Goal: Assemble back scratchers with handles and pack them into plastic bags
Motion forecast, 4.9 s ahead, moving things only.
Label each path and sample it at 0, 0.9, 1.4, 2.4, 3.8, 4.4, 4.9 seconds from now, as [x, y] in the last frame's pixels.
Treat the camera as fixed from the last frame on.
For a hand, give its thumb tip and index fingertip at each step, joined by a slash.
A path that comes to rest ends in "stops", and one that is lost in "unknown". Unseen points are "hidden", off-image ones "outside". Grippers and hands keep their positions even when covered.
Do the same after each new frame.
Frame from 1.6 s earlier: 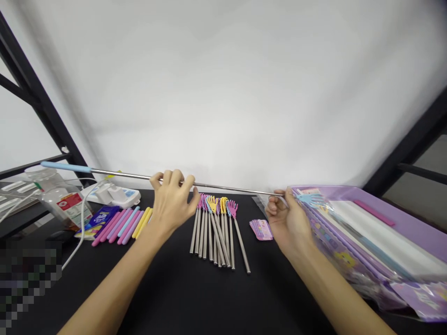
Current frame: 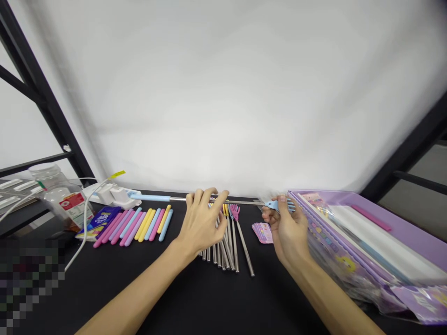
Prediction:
blue telescopic back scratcher: [211, 200] [230, 206] [241, 209] [265, 191] [245, 185] [252, 178] [223, 193]
left hand: [219, 212]/[227, 192] [222, 218]/[231, 203] [231, 213]/[234, 207] [185, 191]/[186, 189] [214, 205]/[215, 205] [208, 208]/[211, 206] [224, 194]/[224, 208]
right hand: [278, 194]/[275, 200] [263, 203]/[258, 206] [269, 197]/[262, 203] [372, 180]/[354, 188] [308, 148]/[295, 166] [327, 126]/[304, 145] [228, 175]/[221, 187]

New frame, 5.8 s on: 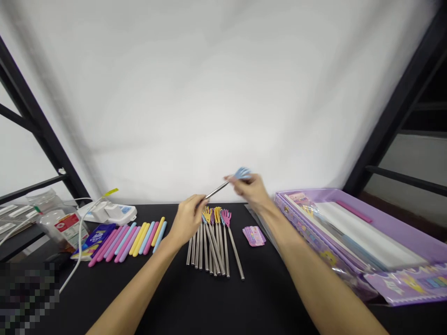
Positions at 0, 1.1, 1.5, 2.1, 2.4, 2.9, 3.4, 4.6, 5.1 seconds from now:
blue telescopic back scratcher: [213, 193] [237, 212] [232, 195] [226, 193] [222, 195] [220, 194] [214, 200] [232, 185] [238, 183]
clear plastic bag: hidden hidden [282, 237] [232, 200] [250, 174] [258, 182] [261, 180] [253, 178] [258, 176]
left hand: [207, 200]/[209, 203] [243, 215]/[237, 222] [244, 190]/[242, 201] [246, 199]/[238, 197] [242, 204]/[233, 201] [226, 197]/[221, 205] [218, 200]/[216, 205] [225, 192]/[226, 177] [222, 200]/[229, 191]
right hand: [232, 174]/[237, 185] [283, 220]/[289, 219] [273, 201]/[279, 203] [238, 192]/[248, 200] [250, 169]/[251, 173] [246, 177]/[251, 184] [255, 172]/[261, 182] [238, 178]/[238, 185] [245, 176]/[245, 183]

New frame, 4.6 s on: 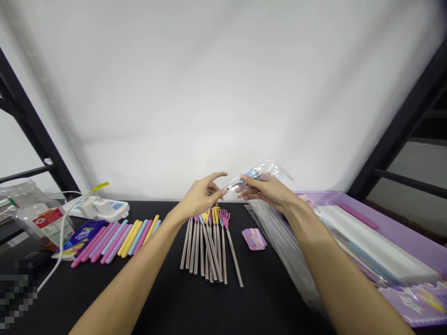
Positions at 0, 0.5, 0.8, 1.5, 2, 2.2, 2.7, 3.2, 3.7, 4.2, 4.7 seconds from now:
blue telescopic back scratcher: [234, 184] [240, 182] [241, 180] [250, 180] [258, 177] [255, 175] [255, 176] [247, 181] [250, 216] [246, 248] [236, 263]
clear plastic bag: [257, 177] [262, 176] [257, 178] [268, 174] [266, 172] [256, 175] [254, 179] [248, 181] [250, 220] [248, 254] [238, 265]
left hand: [226, 191]/[227, 175] [222, 200]/[230, 190] [226, 195]/[224, 195] [229, 190]/[223, 193] [236, 198]/[230, 202] [238, 200]/[233, 202] [236, 225]/[236, 190] [244, 210]/[233, 194] [235, 192]/[230, 181] [231, 198]/[229, 183] [230, 214]/[229, 191]
right hand: [240, 177]/[240, 185] [249, 175]/[248, 183] [249, 174]/[246, 183] [248, 176]/[243, 178] [245, 180]/[243, 180] [243, 179]/[243, 178] [247, 176]/[248, 172] [241, 189]/[240, 184] [238, 194]/[242, 199] [228, 220]/[232, 226] [265, 250]/[253, 226]

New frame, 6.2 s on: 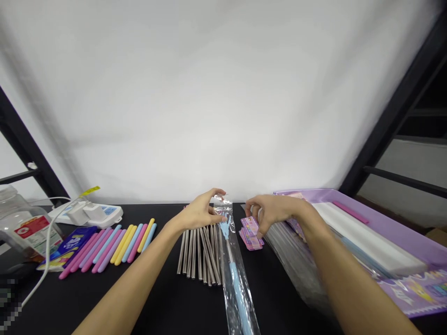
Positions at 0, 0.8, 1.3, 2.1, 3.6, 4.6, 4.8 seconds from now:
blue telescopic back scratcher: [235, 270] [233, 272] [231, 272] [230, 275] [245, 247] [342, 232] [343, 233]
clear plastic bag: [235, 270] [233, 269] [231, 269] [230, 272] [246, 252] [344, 235] [345, 235]
small pink label card: [250, 225] [231, 190] [227, 195] [229, 207] [219, 183] hidden hidden
left hand: [228, 219]/[228, 196] [232, 221]/[232, 189] [232, 218]/[228, 187] [233, 224]/[230, 197] [231, 198]/[227, 187] [317, 232]/[312, 227] [306, 231]/[304, 231]
right hand: [261, 239]/[249, 219] [233, 187]/[232, 189] [229, 192]/[234, 194] [228, 197]/[229, 191] [231, 201]/[242, 196] [327, 230]/[327, 224] [323, 217]/[327, 209]

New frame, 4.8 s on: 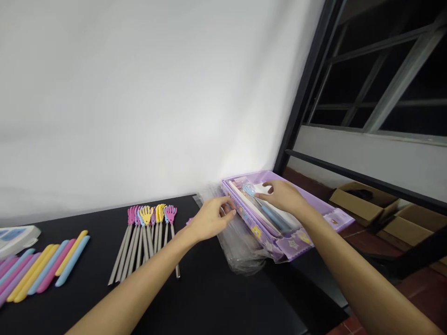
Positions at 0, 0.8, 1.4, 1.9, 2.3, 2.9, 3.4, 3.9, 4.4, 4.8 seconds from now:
blue telescopic back scratcher: [264, 207] [219, 217] stops
clear plastic bag: [265, 208] [219, 215] stops
yellow handle grip: [71, 252] [71, 252] [71, 252] [71, 252] [72, 258] [101, 243] [115, 230] [111, 226] [118, 212] [118, 212]
metal scratcher rod with yellow claw: hidden [157, 250] [157, 250] [157, 250] [156, 251] [151, 237] [166, 173] [170, 178] [169, 184] [164, 186]
left hand: [235, 212]/[236, 212] [116, 223]/[117, 224] [77, 254]/[82, 248] [95, 252]/[93, 251] [80, 248]/[87, 240] [106, 236]/[119, 226] [128, 229]/[137, 224] [131, 220]/[139, 219] [136, 211]/[141, 209] [139, 209]/[141, 214]
right hand: [255, 196]/[260, 189] [170, 238]/[168, 238] [171, 225]/[171, 227] [151, 238]/[154, 244] [151, 237]/[155, 240] [147, 227]/[152, 231] [159, 177]/[165, 175] [161, 180]/[167, 180] [154, 187]/[167, 189] [145, 196]/[155, 195]

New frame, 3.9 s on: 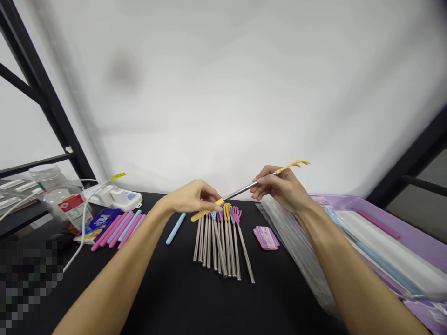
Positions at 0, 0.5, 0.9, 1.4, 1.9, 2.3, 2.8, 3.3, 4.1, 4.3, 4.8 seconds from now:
yellow handle grip: [207, 210] [212, 200] [214, 200] [217, 196] [215, 190] [219, 186] [229, 190] [245, 198] [181, 180] [168, 175] [145, 164]
metal scratcher rod with yellow claw: [264, 181] [262, 187] [257, 188] [257, 184] [255, 188] [257, 188] [262, 193] [277, 200] [245, 187] [236, 184] [229, 181]
left hand: [225, 210]/[224, 211] [228, 204]/[226, 203] [234, 203]/[228, 207] [236, 196]/[230, 204] [220, 195]/[207, 203] [224, 188]/[223, 196] [237, 192]/[230, 202] [255, 199]/[246, 207] [228, 189]/[233, 184] [215, 184]/[218, 180] [210, 174]/[205, 177]
right hand: [256, 180]/[259, 182] [250, 186]/[256, 191] [240, 192]/[245, 194] [240, 184]/[245, 189] [268, 187]/[260, 189] [259, 191]/[265, 201] [263, 199]/[275, 207] [278, 204]/[285, 211] [262, 191]/[261, 199] [268, 190]/[267, 199] [270, 188]/[268, 197]

